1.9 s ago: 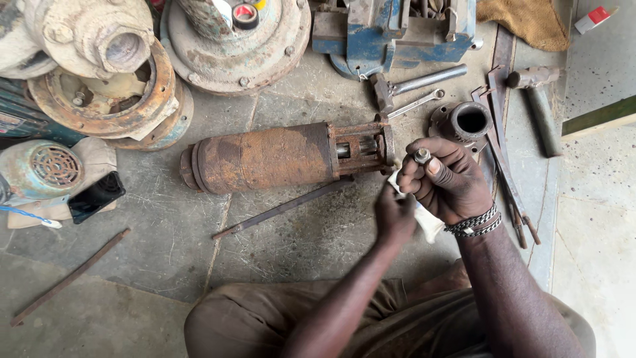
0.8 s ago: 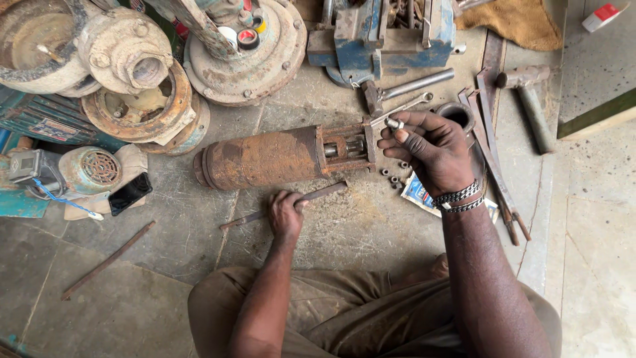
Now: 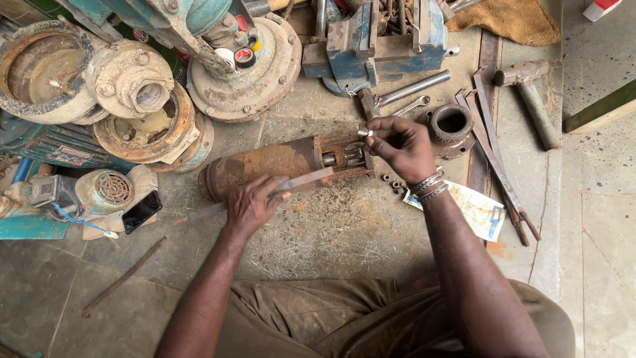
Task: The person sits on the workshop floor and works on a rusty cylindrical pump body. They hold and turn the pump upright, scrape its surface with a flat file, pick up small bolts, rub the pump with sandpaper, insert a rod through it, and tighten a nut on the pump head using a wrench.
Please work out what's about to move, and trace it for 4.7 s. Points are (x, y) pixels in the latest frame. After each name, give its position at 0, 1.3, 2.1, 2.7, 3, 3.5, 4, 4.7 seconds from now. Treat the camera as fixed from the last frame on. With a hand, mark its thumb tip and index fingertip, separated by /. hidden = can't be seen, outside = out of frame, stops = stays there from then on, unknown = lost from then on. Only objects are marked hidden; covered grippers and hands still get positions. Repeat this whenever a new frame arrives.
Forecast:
small steel bolt: (365, 132) (336, 157) (337, 159) (334, 160) (334, 161) stops
flat metal bar with threaded tip: (254, 196) (250, 172) (251, 171) (248, 174) stops
left hand: (284, 194)/(284, 179) (286, 174)/(287, 160) (289, 175)/(289, 161) (286, 177)/(287, 162) (288, 181)/(287, 165) stops
right hand: (370, 140)/(370, 126) (344, 165)/(343, 153) (340, 163)/(339, 154) (335, 164)/(335, 157) (337, 164)/(337, 157) (340, 170)/(340, 150) (343, 164)/(341, 152) (340, 166)/(342, 155)

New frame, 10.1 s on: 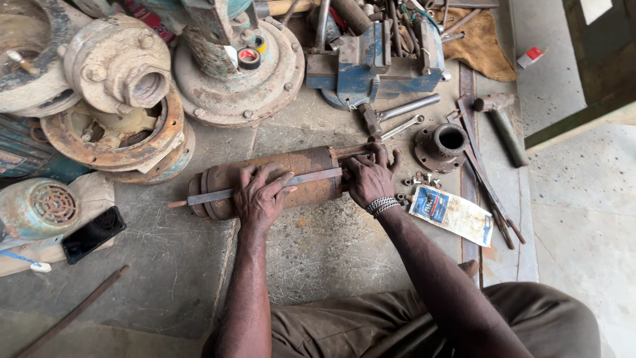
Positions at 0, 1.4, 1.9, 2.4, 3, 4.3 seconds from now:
silver offset ring wrench: (399, 129) (422, 111) (397, 179) (377, 182) (404, 164) (375, 218)
left hand: (288, 192)/(289, 176) (292, 187)/(288, 172) (296, 180)/(291, 165) stops
right hand: (344, 172)/(344, 163) (421, 110)/(425, 104) (398, 197)/(383, 194) (372, 202)/(364, 196) (384, 180)/(383, 176) (357, 209)/(362, 197)

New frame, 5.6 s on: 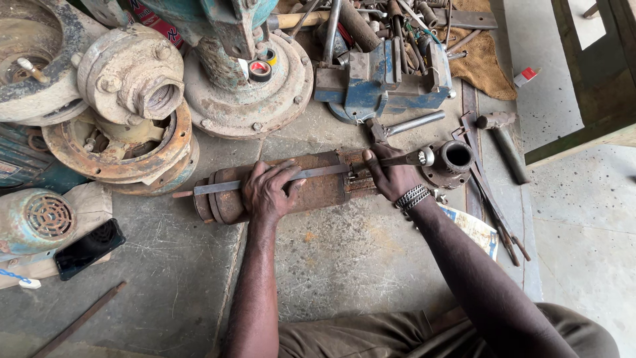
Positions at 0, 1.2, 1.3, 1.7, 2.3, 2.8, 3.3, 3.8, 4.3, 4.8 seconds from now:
flat metal bar with threaded tip: (261, 182) (264, 194) (265, 198) (266, 198) (265, 193) (266, 194) (266, 198) (267, 194) stops
silver offset ring wrench: (394, 161) (396, 192) (395, 175) (369, 125) (386, 229) (387, 231) (360, 126) (392, 121) (385, 230) (378, 234)
left hand: (303, 181)/(297, 168) (339, 172)/(320, 155) (343, 173)/(321, 156) (344, 171)/(319, 160) (341, 168)/(319, 156) (341, 167)/(319, 160) (342, 171)/(319, 158) (342, 168)/(319, 158) (338, 165)/(316, 161) (338, 164)/(319, 164)
right hand: (366, 151)/(371, 163) (373, 162)/(370, 175) (372, 149)/(374, 172) (350, 123)/(361, 148) (370, 201)/(367, 197) (366, 202)/(365, 198) (340, 115)/(353, 144) (372, 112)/(376, 141) (366, 211)/(369, 206) (359, 216)/(368, 214)

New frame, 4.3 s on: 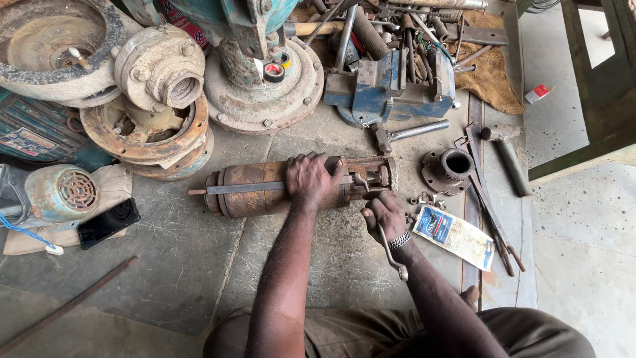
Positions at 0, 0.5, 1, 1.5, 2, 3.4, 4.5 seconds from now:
silver offset ring wrench: (381, 229) (376, 233) (382, 230) (385, 225) (394, 218) (376, 231) (372, 128)
right hand: (363, 209)/(367, 205) (358, 215)/(367, 214) (362, 209)/(366, 205) (361, 207)/(368, 203) (373, 200)/(375, 199) (355, 220)/(365, 213) (350, 121)/(360, 142)

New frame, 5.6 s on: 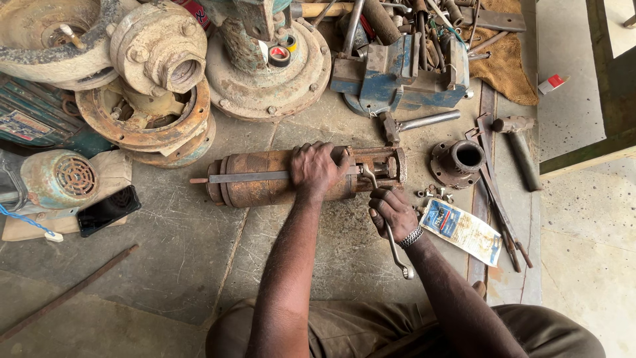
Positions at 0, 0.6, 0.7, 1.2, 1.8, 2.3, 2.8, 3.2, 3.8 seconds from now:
silver offset ring wrench: (388, 225) (395, 219) (394, 217) (393, 212) (372, 117) (409, 165) (392, 219) (394, 219) (395, 213)
right hand: (370, 207)/(371, 203) (375, 200)/(376, 197) (374, 198)/(375, 193) (375, 181)/(372, 187) (358, 106)/(361, 132) (388, 145)/(388, 139) (378, 199)/(378, 192) (379, 197)/(380, 192) (378, 184)/(371, 177)

